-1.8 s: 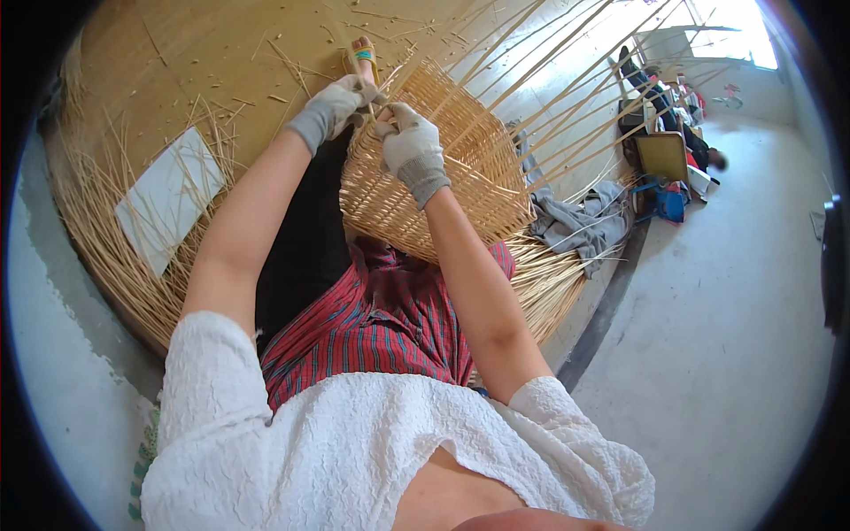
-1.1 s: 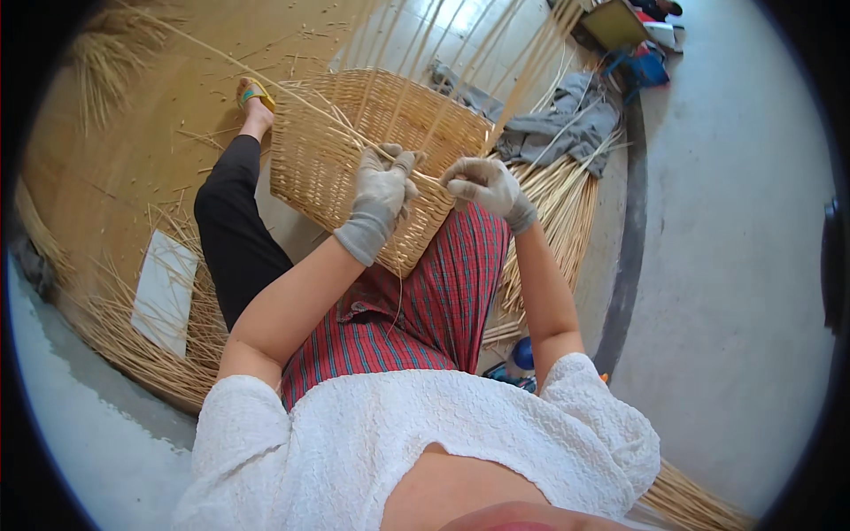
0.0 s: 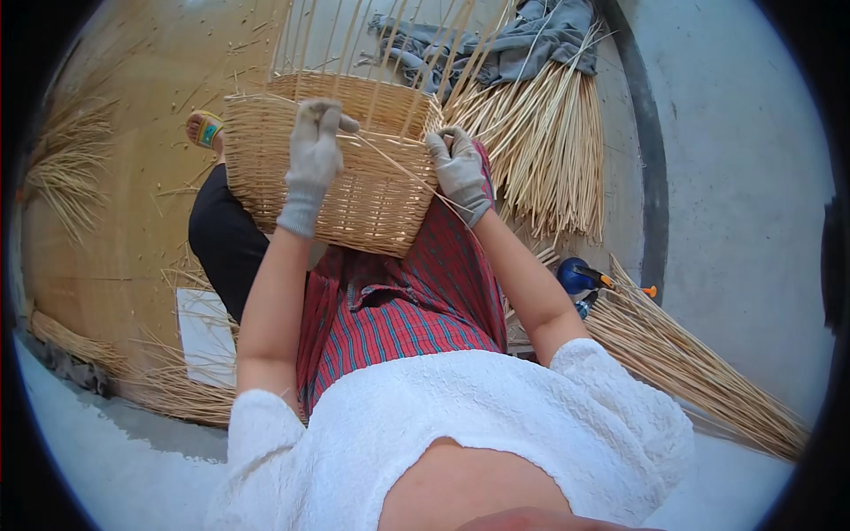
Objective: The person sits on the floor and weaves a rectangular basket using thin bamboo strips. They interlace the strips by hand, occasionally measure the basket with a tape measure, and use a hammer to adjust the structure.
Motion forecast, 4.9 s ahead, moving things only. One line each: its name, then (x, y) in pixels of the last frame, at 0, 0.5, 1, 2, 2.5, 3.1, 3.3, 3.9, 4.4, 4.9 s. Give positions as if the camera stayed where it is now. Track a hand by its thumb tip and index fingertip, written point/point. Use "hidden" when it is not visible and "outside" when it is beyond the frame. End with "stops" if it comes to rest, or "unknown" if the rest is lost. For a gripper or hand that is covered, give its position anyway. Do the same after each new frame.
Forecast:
rectangular woven bamboo basket: (339, 162) (326, 164) (335, 165) (334, 169) (332, 163) (339, 156) (328, 155) (350, 151) (341, 148) (373, 142)
thin bamboo weaving strip: (286, 102) (341, 108) (368, 53) (532, 168) (489, 142) (532, 141) (386, 125) (384, 116) hidden hidden
left hand: (340, 104)/(338, 98) (341, 110)/(342, 98) (363, 106)/(363, 93) (407, 104)/(391, 115) (410, 128)/(398, 135) (430, 162)/(427, 137) (430, 160)/(429, 142) (390, 63)/(382, 68) (414, 131)/(419, 100) (304, 125)/(293, 107)
right hand: (427, 138)/(433, 140) (353, 123)/(360, 117) (358, 124)/(381, 83) (459, 140)/(453, 131) (450, 135)/(448, 128) (513, 136)/(487, 127) (457, 157)/(455, 135) (408, 134)/(435, 130) (417, 118)/(436, 115) (457, 124)/(478, 118)

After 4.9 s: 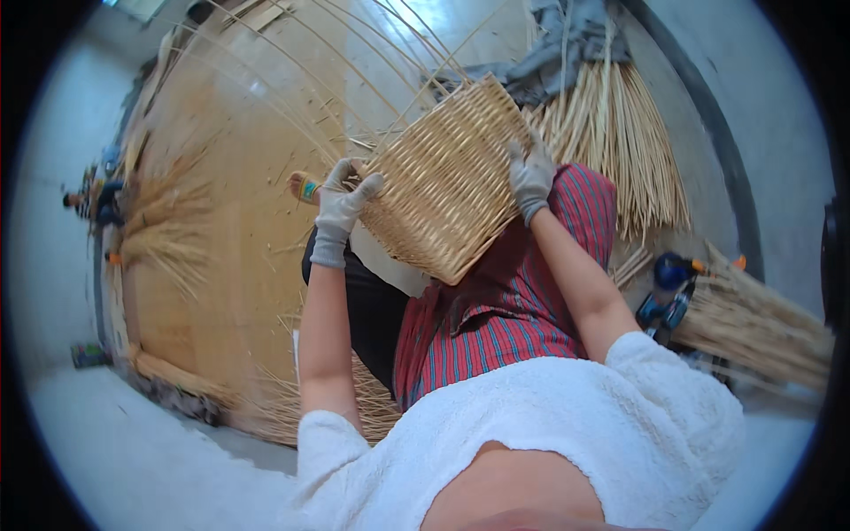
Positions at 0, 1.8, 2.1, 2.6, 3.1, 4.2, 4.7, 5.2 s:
rectangular woven bamboo basket: (441, 179) (408, 223) (413, 220) (406, 214) (411, 219) (400, 214) stops
thin bamboo weaving strip: hidden (502, 94) (510, 78) (454, 82) (475, 133) (436, 67) (348, 127) hidden
left hand: (378, 176)/(367, 164) (335, 228)/(333, 205) (333, 216)/(333, 195) (394, 193)/(361, 159) (397, 196)/(382, 173) (435, 171)/(431, 139) (429, 165)/(420, 147) (442, 164)/(428, 141)
right hand: (511, 148)/(529, 138) (379, 185)/(404, 157) (377, 171)/(400, 151) (409, 103)/(401, 97) (479, 107)/(473, 107) (440, 117)/(443, 102) (377, 127)/(363, 134) (470, 160)/(460, 169)

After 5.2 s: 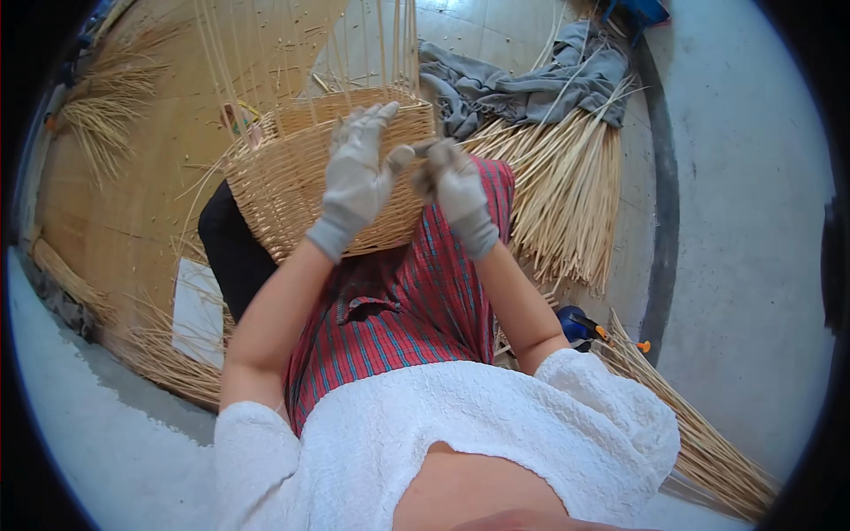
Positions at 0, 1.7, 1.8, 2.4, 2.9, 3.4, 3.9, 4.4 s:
rectangular woven bamboo basket: (325, 175) (337, 150) stops
blue and white tape measure: hidden hidden hidden (349, 224) (381, 228) (378, 248) (374, 242) (376, 179)
long thin bamboo strip: hidden (162, 132) (164, 137) (337, 153) (175, 131) (171, 178) (184, 330) hidden
left hand: (405, 142)/(402, 112) (271, 178)/(278, 169) (272, 179)/(279, 170) (337, 212)/(340, 215) (229, 190)/(238, 178) (221, 253)/(251, 236) (210, 334)/(208, 333) (271, 406)/(260, 410)
right hand: (434, 150)/(419, 154) (342, 236)/(339, 218) (337, 240)/(333, 222) (328, 227)/(337, 184) (369, 194)/(367, 218) (371, 215)/(370, 232) (373, 200)/(371, 215) (364, 143)/(367, 157)

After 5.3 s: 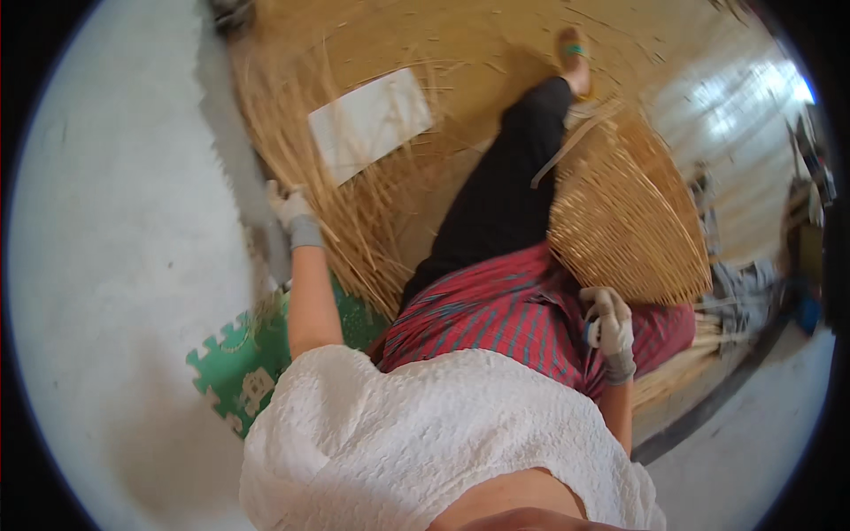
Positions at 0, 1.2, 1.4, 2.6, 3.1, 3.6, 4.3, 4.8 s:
rectangular woven bamboo basket: (627, 212) (648, 228) (647, 227) (638, 209) (669, 202) (670, 204) (653, 201) (652, 201)
blue and white tape measure: (594, 329) (590, 372) stops
thin bamboo weaving strip: (272, 119) (533, 33) (644, 153) (607, 105) (597, 119) (650, 172) (608, 157) (679, 251)
left hand: (286, 188)/(276, 182) (613, 134)/(608, 126) (653, 127)/(679, 114) (591, 113)/(594, 109) (680, 273)/(681, 268) (645, 162)/(675, 150) (641, 245)/(670, 222) (727, 241)/(753, 234)
right hand: (596, 296)/(586, 295) (652, 181)/(648, 178) (645, 169)/(636, 178) (599, 141)/(605, 141) (698, 247)/(696, 235) (693, 245)/(692, 235) (680, 263)/(680, 253) (676, 266)/(676, 266)

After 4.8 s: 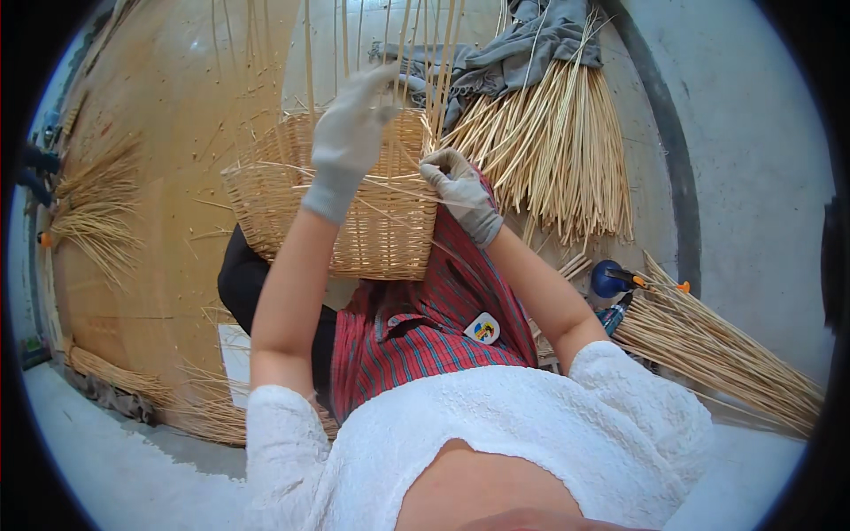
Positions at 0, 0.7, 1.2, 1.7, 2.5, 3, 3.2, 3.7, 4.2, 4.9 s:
rectangular woven bamboo basket: (335, 196) (336, 207) (340, 204) (340, 209) (341, 203) (355, 191) (353, 186) (354, 188) (353, 194) (366, 172)
thin bamboo weaving strip: (392, 177) (237, 190) (360, 65) (378, 118) (447, 160) (433, 170) (435, 164) (313, 175) (492, 93) (415, 146)
left hand: (390, 105)/(384, 62) (329, 169)/(321, 161) (359, 140)/(353, 103) (371, 132)/(375, 138) (407, 189)/(410, 155) (424, 188)/(422, 173) (427, 188)/(419, 168) (363, 178)/(356, 166) (458, 109)/(469, 84) (420, 156)/(402, 156)
right hand: (422, 168)/(426, 165) (380, 156)/(380, 132) (361, 166)/(371, 119) (366, 102)/(394, 41) (458, 164)/(459, 155) (489, 136)/(461, 147) (492, 137)/(459, 139) (399, 167)/(409, 155) (415, 150)/(425, 141) (407, 128)/(412, 129)

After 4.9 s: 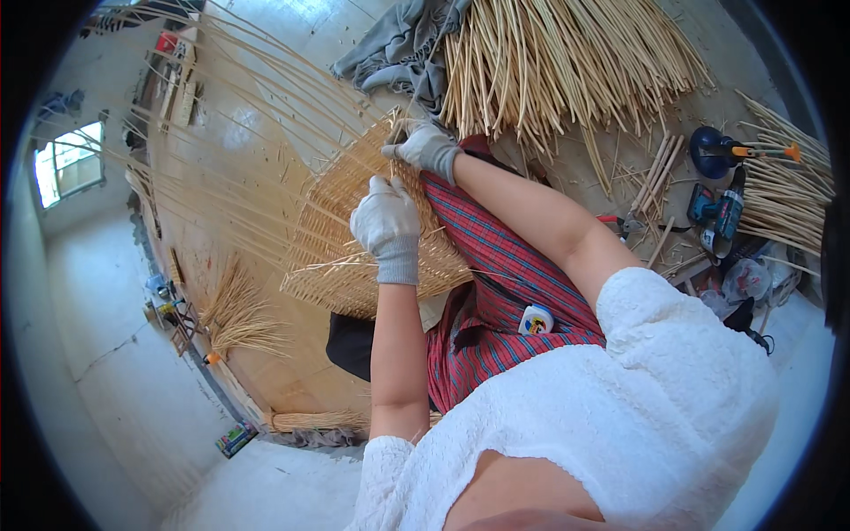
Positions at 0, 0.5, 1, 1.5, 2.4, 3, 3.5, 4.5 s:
rectangular woven bamboo basket: (369, 223) (371, 224) (367, 228) (365, 232) (352, 269) (362, 248) (366, 252) (344, 275)
blue and white tape measure: (535, 321) (535, 321) (535, 321) (535, 321) (535, 321) hidden hidden (434, 341)
thin bamboo weaving strip: (394, 166) (432, 170) (393, 155) hidden hidden hidden hidden hidden
left hand: (396, 182)/(383, 191) (400, 177)/(392, 192) (404, 178)/(393, 194) (417, 192)/(395, 197) (323, 315)/(317, 299) (307, 282)/(280, 269) (317, 291)/(286, 275) (305, 395)/(309, 381)
right hand: (380, 154)/(389, 145) (391, 169)/(395, 167) (413, 154)/(414, 155) (395, 161)/(419, 143) (425, 353)/(411, 339) (560, 335)/(531, 324) (330, 276)/(286, 252) (435, 328)/(435, 313)

